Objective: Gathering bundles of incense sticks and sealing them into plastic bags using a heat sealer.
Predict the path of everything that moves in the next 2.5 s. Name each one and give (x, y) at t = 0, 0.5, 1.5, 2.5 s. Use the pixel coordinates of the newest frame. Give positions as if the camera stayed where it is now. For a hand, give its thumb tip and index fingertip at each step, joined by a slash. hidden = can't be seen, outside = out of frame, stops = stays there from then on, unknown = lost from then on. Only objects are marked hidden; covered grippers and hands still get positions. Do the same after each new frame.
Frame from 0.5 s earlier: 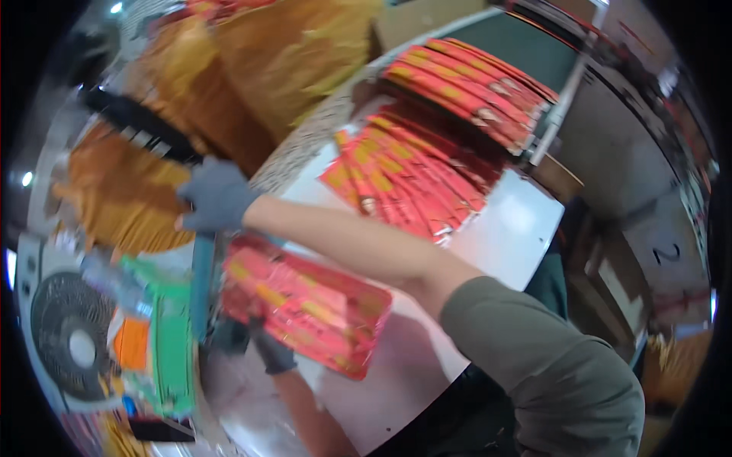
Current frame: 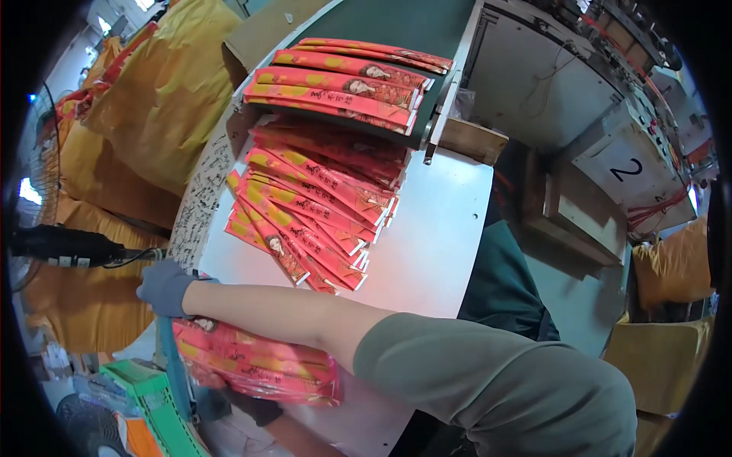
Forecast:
clear plastic bag of red incense packets: (258, 363) (296, 365) (289, 370) (289, 370)
bunch of red incense packets: (316, 208) (322, 186) (413, 313) (457, 367)
left hand: (209, 380)/(214, 349) (238, 367)/(210, 368) (398, 330)/(367, 312) (456, 380)/(409, 350)
right hand: (151, 310)/(151, 298) (261, 126)/(276, 87) (445, 323)/(414, 268) (465, 404)/(386, 362)

